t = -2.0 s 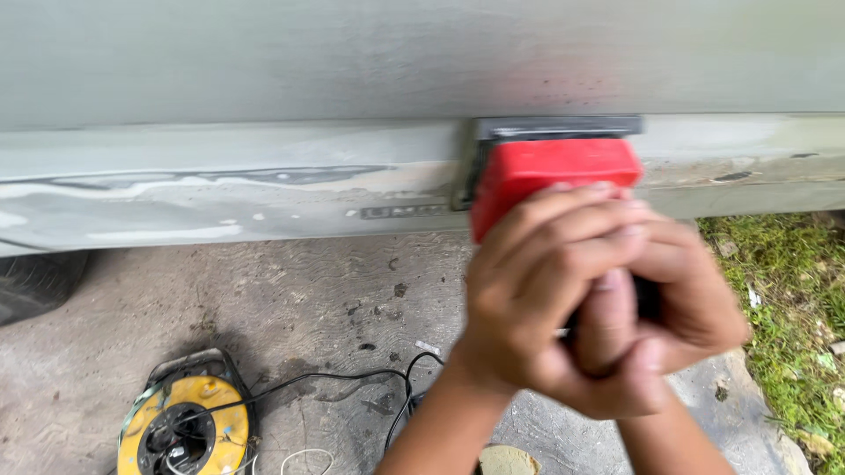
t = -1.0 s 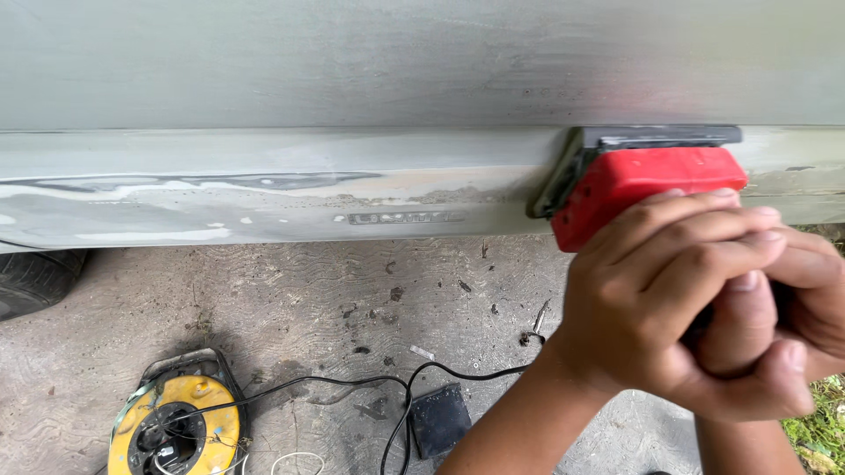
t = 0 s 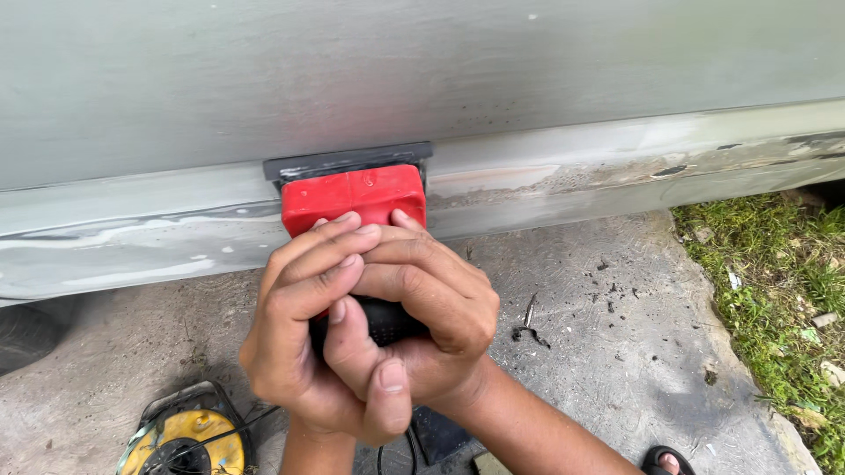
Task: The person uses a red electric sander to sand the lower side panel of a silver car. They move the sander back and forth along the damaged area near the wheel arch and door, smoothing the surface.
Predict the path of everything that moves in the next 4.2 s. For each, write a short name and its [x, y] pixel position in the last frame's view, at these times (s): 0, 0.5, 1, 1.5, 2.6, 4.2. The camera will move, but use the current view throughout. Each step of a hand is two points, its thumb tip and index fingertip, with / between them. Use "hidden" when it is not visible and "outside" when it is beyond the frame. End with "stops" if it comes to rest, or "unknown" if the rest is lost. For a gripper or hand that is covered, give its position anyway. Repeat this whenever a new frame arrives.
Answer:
red electric sander: [357, 224] [570, 189] [693, 189] [602, 190] [690, 183] [683, 182]
left hand: [383, 354]/[363, 267] [642, 302]/[629, 231] [841, 294]/[811, 218] [685, 310]/[668, 232] [833, 286]/[802, 211] [829, 280]/[801, 206]
right hand: [359, 289]/[355, 278] [610, 259]/[586, 237] [796, 276]/[764, 249] [650, 255]/[616, 232] [775, 247]/[752, 231] [786, 239]/[739, 249]

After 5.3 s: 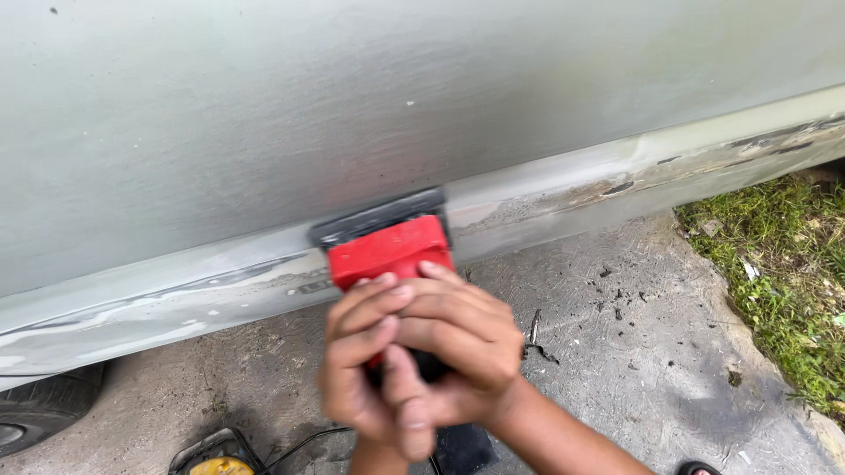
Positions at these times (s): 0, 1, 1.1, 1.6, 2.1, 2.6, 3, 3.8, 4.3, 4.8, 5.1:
red electric sander: [392, 273] [404, 300] [349, 316] [338, 305] [524, 252] [366, 301] [287, 325] [479, 283] [455, 291] [343, 323] [314, 328]
left hand: [388, 358]/[397, 330] [425, 412]/[421, 344] [344, 423]/[358, 363] [339, 401]/[346, 357] [573, 364]/[558, 299] [377, 428]/[381, 353] [275, 416]/[293, 380] [521, 372]/[506, 324] [493, 378]/[480, 332] [345, 414]/[354, 368] [310, 415]/[324, 378]
right hand: [401, 348]/[388, 330] [432, 357]/[436, 345] [365, 379]/[374, 361] [365, 368]/[367, 350] [612, 284]/[602, 289] [400, 370]/[405, 345] [284, 401]/[288, 385] [524, 324]/[519, 327] [496, 332]/[498, 338] [356, 374]/[363, 372] [317, 382]/[327, 382]

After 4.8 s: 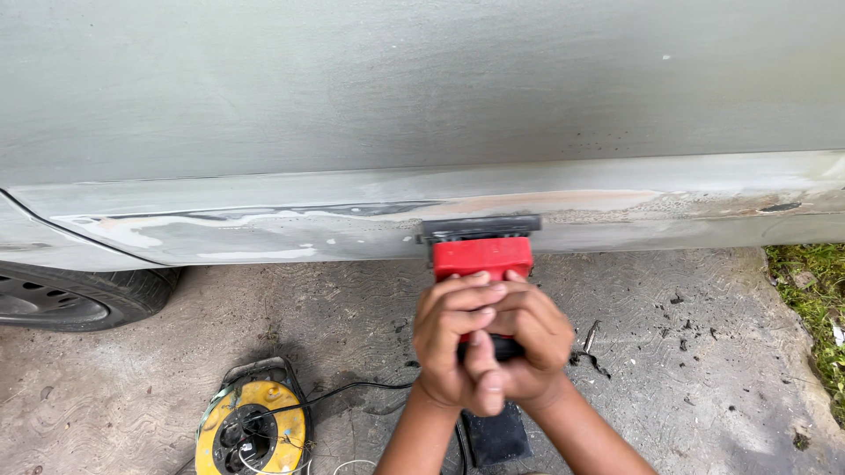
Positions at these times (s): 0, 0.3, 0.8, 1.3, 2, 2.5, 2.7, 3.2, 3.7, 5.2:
red electric sander: [483, 274] [455, 273] [611, 266] [572, 254] [562, 264] [652, 266] [583, 283] [502, 275] [707, 267] [657, 265]
left hand: [489, 359]/[490, 320] [450, 353]/[456, 323] [672, 364]/[651, 309] [640, 353]/[630, 295] [597, 345]/[607, 309] [752, 375]/[756, 314] [660, 407]/[664, 340] [490, 369]/[500, 298] [780, 371]/[769, 303] [732, 343]/[727, 296]
right hand: [484, 327]/[484, 327] [449, 325]/[451, 329] [652, 316]/[640, 317] [605, 321]/[599, 308] [576, 332]/[575, 306] [701, 310]/[689, 324] [602, 319]/[591, 330] [486, 327]/[476, 327] [704, 311]/[683, 308] [717, 303]/[690, 310]

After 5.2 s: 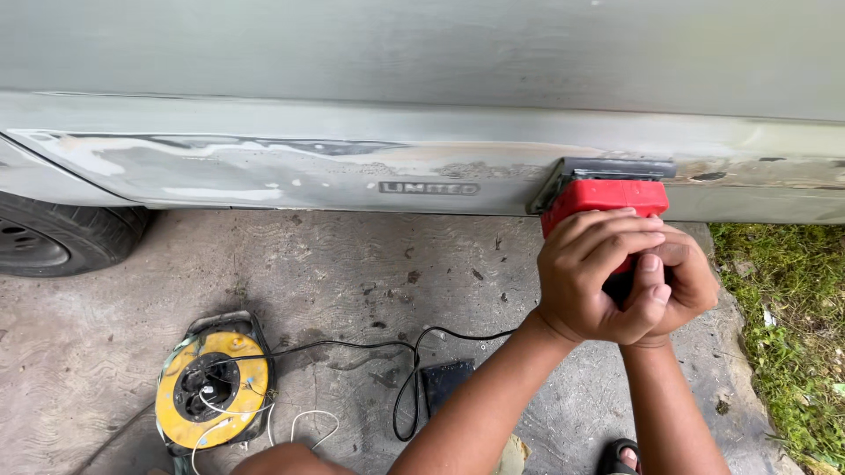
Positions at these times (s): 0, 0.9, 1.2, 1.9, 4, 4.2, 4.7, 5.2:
red electric sander: [606, 214] [378, 200] [561, 186] [643, 196] [364, 205] [304, 226] [528, 213] [606, 226]
left hand: [658, 277]/[660, 238] [349, 278]/[379, 220] [583, 265]/[593, 213] [746, 283]/[742, 232] [360, 265]/[387, 231] [288, 274]/[309, 245] [541, 278]/[551, 244] [667, 284]/[666, 258]
right hand: [655, 252]/[633, 262] [351, 253]/[360, 243] [566, 239]/[558, 236] [736, 256]/[710, 244] [412, 249]/[411, 238] [300, 274]/[307, 257] [556, 265]/[549, 248] [675, 264]/[652, 271]

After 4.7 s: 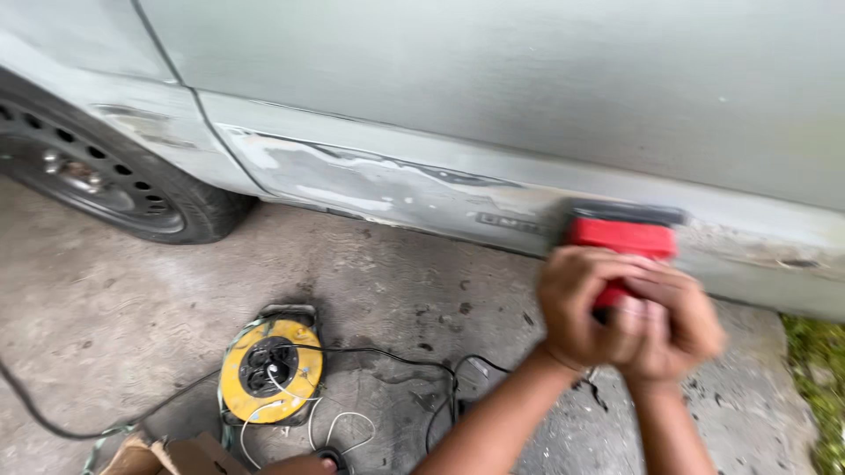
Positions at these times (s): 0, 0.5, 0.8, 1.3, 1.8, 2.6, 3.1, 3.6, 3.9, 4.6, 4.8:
red electric sander: [621, 251] [683, 279] [580, 256] [478, 251] [621, 266] [396, 229] [569, 245] [501, 227] [368, 215] [475, 228] [480, 225]
left hand: [635, 302]/[644, 277] [747, 332]/[744, 313] [588, 301]/[598, 283] [435, 283]/[451, 262] [650, 316]/[643, 298] [360, 262]/[367, 239] [560, 281]/[571, 261] [480, 279]/[501, 243] [315, 269]/[353, 235] [449, 261]/[463, 237] [454, 258]/[473, 240]
right hand: [637, 302]/[629, 288] [747, 328]/[722, 331] [602, 307]/[595, 291] [438, 281]/[444, 282] [652, 317]/[639, 304] [360, 265]/[373, 252] [599, 292]/[582, 267] [518, 278]/[515, 248] [304, 275]/[324, 247] [474, 302]/[492, 243] [506, 298]/[513, 247]

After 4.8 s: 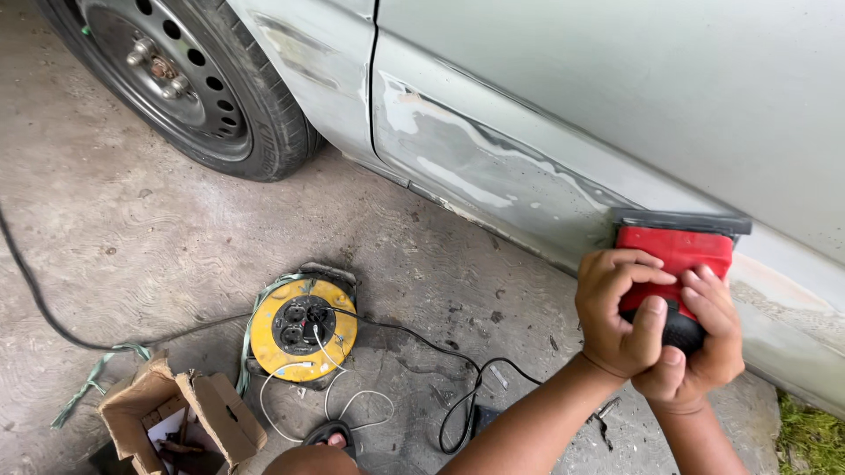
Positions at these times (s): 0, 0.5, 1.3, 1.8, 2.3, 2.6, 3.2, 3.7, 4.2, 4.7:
red electric sander: [673, 268] [500, 195] [545, 190] [790, 316] [730, 302] [631, 264] [781, 319] [676, 256] [464, 165] [616, 228]
left hand: [657, 297]/[664, 281] [456, 232]/[453, 209] [497, 236]/[494, 204] [785, 352]/[792, 332] [739, 340]/[728, 332] [609, 280]/[614, 289] [832, 368]/[819, 366] [677, 284]/[683, 286] [422, 208]/[416, 189] [585, 270]/[574, 252]
right hand: [680, 349]/[685, 297] [465, 246]/[459, 210] [506, 247]/[497, 209] [795, 386]/[790, 341] [722, 370]/[722, 332] [626, 322]/[615, 285] [800, 381]/[789, 343] [683, 324]/[683, 295] [417, 200]/[419, 168] [604, 287]/[593, 244]

